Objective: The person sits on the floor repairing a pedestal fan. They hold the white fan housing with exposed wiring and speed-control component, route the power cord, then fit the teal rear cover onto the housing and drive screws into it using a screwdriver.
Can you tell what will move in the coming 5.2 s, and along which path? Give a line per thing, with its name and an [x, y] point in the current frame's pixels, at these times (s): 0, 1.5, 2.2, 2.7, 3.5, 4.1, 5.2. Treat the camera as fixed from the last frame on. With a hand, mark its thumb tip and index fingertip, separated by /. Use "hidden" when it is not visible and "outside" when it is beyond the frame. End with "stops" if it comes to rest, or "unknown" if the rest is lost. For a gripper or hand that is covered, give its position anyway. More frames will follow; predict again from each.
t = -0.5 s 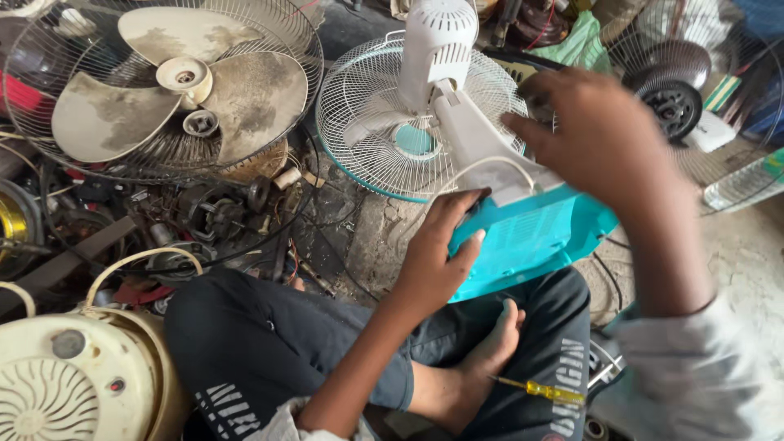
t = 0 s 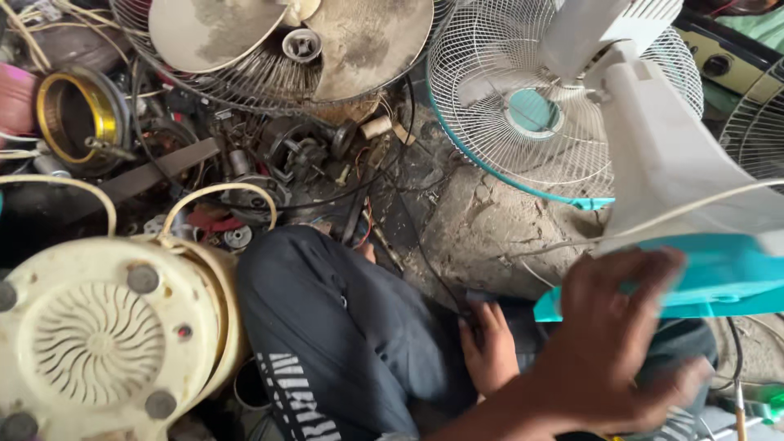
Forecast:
white and teal fan: [655, 172] [595, 153] [669, 125] [678, 139] [679, 148] [664, 163] [634, 181]
small metal screw: hidden hidden [654, 294] [655, 289] [658, 304] hidden [629, 317]
left hand: [687, 363]/[661, 273] [523, 269]/[520, 240] [566, 208]/[567, 195] [578, 217]/[578, 197] [578, 234]/[579, 211] [572, 257]/[571, 227] [555, 285]/[549, 247]
right hand: [463, 323]/[465, 303] [611, 348]/[611, 334] [634, 295]/[684, 303] [638, 288]/[683, 302] [638, 301]/[656, 297] [648, 303]/[662, 306] [625, 324]/[639, 320]

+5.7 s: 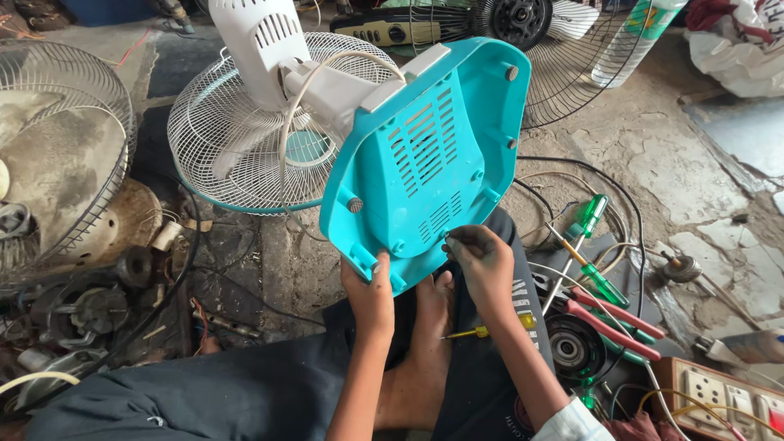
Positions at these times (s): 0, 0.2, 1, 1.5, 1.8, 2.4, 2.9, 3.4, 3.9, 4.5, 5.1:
white and teal fan: [370, 141] [369, 139] [364, 139] [358, 141] [360, 139] [365, 141] [383, 130] [381, 126] [379, 127] [387, 125] [385, 123]
yellow-handled screwdriver: [488, 330] [488, 330] [491, 303] [484, 274] [483, 273] [479, 264] [485, 256] [481, 255] [485, 254] [481, 256] [478, 257]
left hand: [383, 254]/[363, 227] [384, 253]/[364, 230] [401, 275]/[377, 247] [418, 278]/[406, 257] [420, 273]/[399, 254] [418, 272]/[400, 252] [425, 266]/[424, 253] [425, 259]/[407, 237] [429, 253]/[418, 234] stops
right hand: [454, 242]/[453, 235] [452, 236]/[452, 234] [485, 317]/[493, 300] [472, 282]/[485, 279] [472, 280]/[484, 277] [474, 277]/[488, 273] [484, 253]/[502, 248] [481, 243]/[500, 252] [475, 239]/[488, 250] [475, 240]/[491, 239] [473, 236]/[494, 236]

